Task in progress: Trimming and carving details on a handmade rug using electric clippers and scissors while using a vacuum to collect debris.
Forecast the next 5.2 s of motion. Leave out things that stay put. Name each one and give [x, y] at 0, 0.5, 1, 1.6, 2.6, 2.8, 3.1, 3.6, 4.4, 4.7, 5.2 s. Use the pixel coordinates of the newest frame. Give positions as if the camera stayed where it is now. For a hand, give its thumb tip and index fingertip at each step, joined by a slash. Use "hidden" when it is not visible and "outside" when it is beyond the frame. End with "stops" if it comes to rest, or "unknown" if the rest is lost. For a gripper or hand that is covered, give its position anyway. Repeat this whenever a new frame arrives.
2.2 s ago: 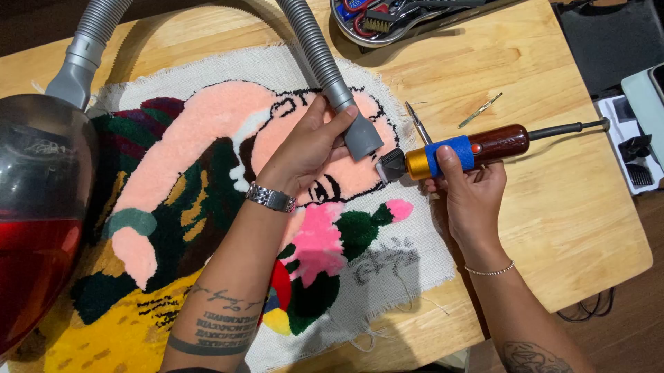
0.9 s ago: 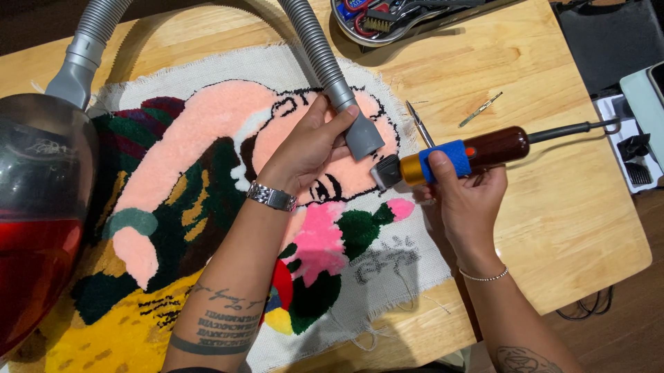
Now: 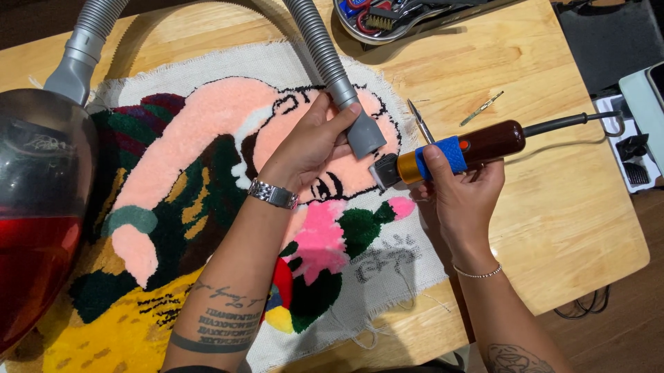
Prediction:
electric clippers with blue tape: [450, 155] [450, 167] [475, 199] [478, 191] [464, 176] [478, 169] [494, 190] [506, 205] [482, 214] [488, 211] [511, 213]
grey vacuum hose with nozzle: [342, 95] [346, 100] [373, 132] [379, 140] [363, 101] [367, 103] [359, 90] [385, 130] [392, 121] [384, 111] [373, 130]
left hand: [355, 106]/[355, 93] [359, 109]/[357, 94] [386, 151]/[382, 128] [392, 162]/[389, 137] [373, 106]/[385, 119] [383, 112]/[388, 122] [371, 101]/[373, 102] [401, 156]/[381, 132] [410, 139]/[391, 121] [400, 131]/[391, 110] [383, 155]/[379, 129]
right hand: [432, 147]/[460, 147] [438, 154]/[456, 157] [501, 187]/[470, 185] [508, 178]/[479, 176] [489, 172]/[456, 162] [509, 164]/[473, 155] [494, 185]/[481, 184] [507, 201]/[500, 200] [496, 219]/[476, 204] [503, 215]/[491, 197] [526, 216]/[507, 201]

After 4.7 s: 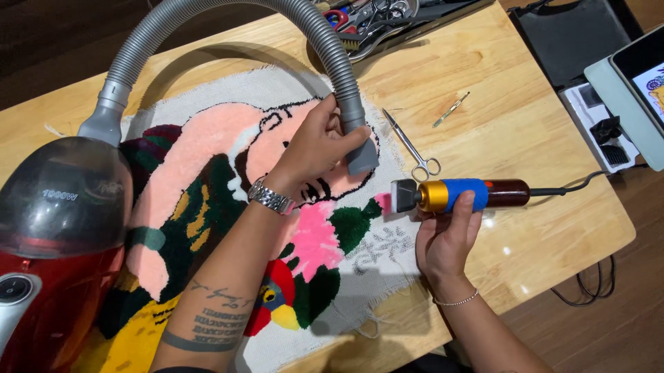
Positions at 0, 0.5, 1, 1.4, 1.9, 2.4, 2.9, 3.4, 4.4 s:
electric clippers with blue tape: [462, 195] [481, 194] [476, 188] [466, 168] [458, 141] [451, 141] [451, 139] [444, 141] [432, 143]
grey vacuum hose with nozzle: [352, 115] [344, 132] [331, 114] [317, 101] stops
left hand: [368, 131]/[359, 113] [355, 154]/[350, 132] [346, 132]/[339, 116] [330, 111]/[326, 105] [330, 110]/[325, 106] [331, 111]/[327, 103] [331, 112]/[329, 106] [328, 109]/[329, 104] [324, 106]/[328, 99]
right hand: [474, 197]/[464, 182] [494, 194]/[478, 184] [485, 189]/[474, 180] [456, 169]/[465, 164] [448, 141]/[461, 132] [439, 141]/[450, 138] [439, 136]/[453, 128] [428, 139]/[443, 128] [412, 145]/[430, 134]

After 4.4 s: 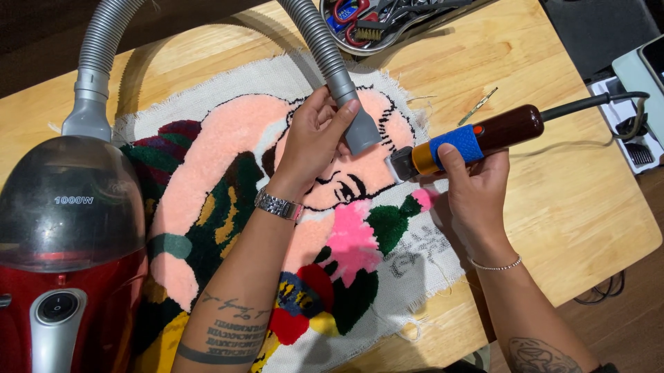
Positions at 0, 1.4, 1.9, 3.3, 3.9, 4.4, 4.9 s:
electric clippers with blue tape: [466, 143] [441, 146] [451, 148] [477, 126] [463, 128] [448, 132] [469, 122]
grey vacuum hose with nozzle: [343, 94] [344, 93] [336, 87] [331, 85] stops
left hand: [354, 103]/[354, 95] [354, 103]/[354, 93] [347, 100]/[346, 86] [342, 100]/[340, 84] stops
right hand: [445, 145]/[462, 134] [418, 151]/[439, 135] [434, 150]/[453, 134] [456, 123]/[480, 114] [442, 125]/[465, 116] [427, 130]/[447, 119] [450, 120]/[475, 111]

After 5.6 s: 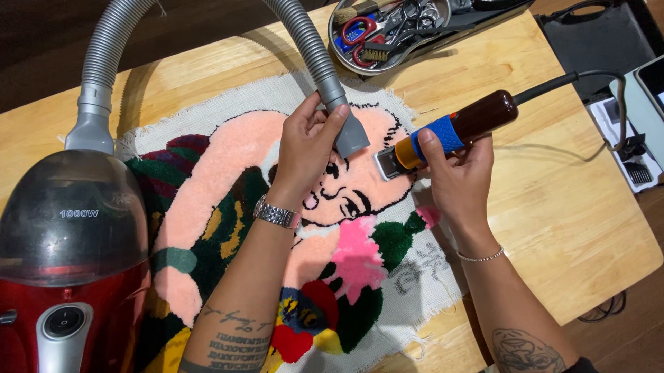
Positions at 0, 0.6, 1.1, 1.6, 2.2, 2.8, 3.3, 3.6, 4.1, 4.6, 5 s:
electric clippers with blue tape: [448, 135] [481, 131] [475, 130] [473, 128] [454, 131] [487, 125] [472, 123] [461, 124] [472, 116] [451, 116] [464, 113]
grey vacuum hose with nozzle: [332, 94] [351, 109] [339, 99] [334, 96] [330, 95] [333, 98] [333, 98] [332, 98] [326, 99] [321, 93] [318, 92]
left hand: [343, 108]/[342, 93] [366, 129]/[356, 115] [354, 114]/[344, 98] [346, 108]/[340, 96] [343, 106]/[335, 96] [348, 105]/[340, 102] [350, 106]/[340, 102] [349, 106]/[339, 102] [337, 106]/[334, 99] [334, 101]/[332, 92] [331, 102]/[330, 94]
right hand: [426, 133]/[449, 122] [466, 124]/[489, 115] [458, 124]/[482, 116] [451, 124]/[480, 113] [433, 128]/[457, 117] [472, 116]/[495, 109] [456, 113]/[478, 110] [445, 116]/[468, 111] [459, 106]/[476, 107] [434, 112]/[457, 103] [447, 105]/[471, 99]

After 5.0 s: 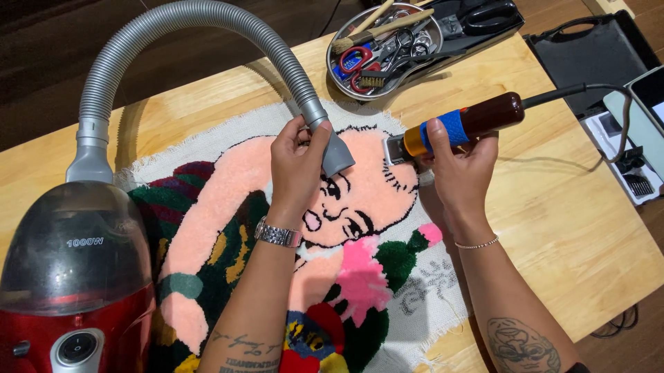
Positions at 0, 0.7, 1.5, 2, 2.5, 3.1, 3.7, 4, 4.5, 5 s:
electric clippers with blue tape: [453, 128] [431, 131] [489, 189] [495, 203] [484, 210] [480, 205] [485, 198] stops
grey vacuum hose with nozzle: [313, 114] [317, 116] [357, 139] stops
left hand: [325, 123]/[325, 115] [330, 125]/[327, 118] [373, 153]/[363, 143] [368, 157]/[360, 143] [362, 151]/[358, 136] [367, 154]/[362, 142] stops
right hand: [436, 122]/[460, 115] [413, 128]/[433, 117] [504, 182]/[495, 182] [487, 194]/[491, 194] [470, 206]/[482, 201] [465, 205]/[478, 204] [476, 198]/[486, 190] [472, 199]/[479, 198] [470, 201]/[477, 202] [473, 198]/[482, 194]

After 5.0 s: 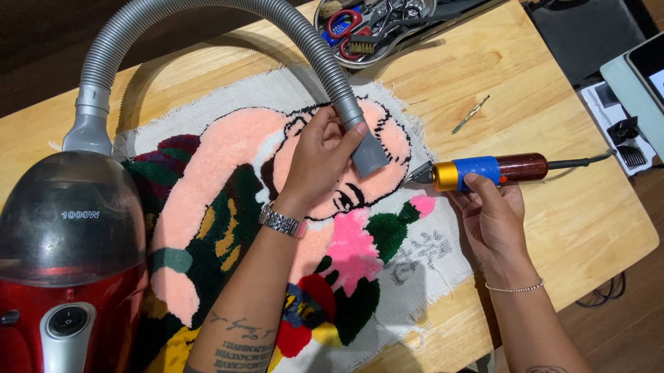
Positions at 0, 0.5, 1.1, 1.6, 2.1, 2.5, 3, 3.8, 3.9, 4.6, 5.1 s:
electric clippers with blue tape: [478, 172] [473, 174] [470, 178] [476, 176] [475, 175] [482, 158] [476, 158] [463, 170] [468, 170] [465, 176] [471, 179]
right hand: [470, 173]/[479, 169] [465, 176]/[473, 183] [461, 181]/[471, 176] [466, 175]/[481, 170] [466, 173]/[484, 167] [474, 156]/[496, 150] [466, 154]/[488, 148] [454, 167]/[474, 159] [459, 166]/[481, 159] [456, 171]/[478, 167] [461, 173]/[481, 171]

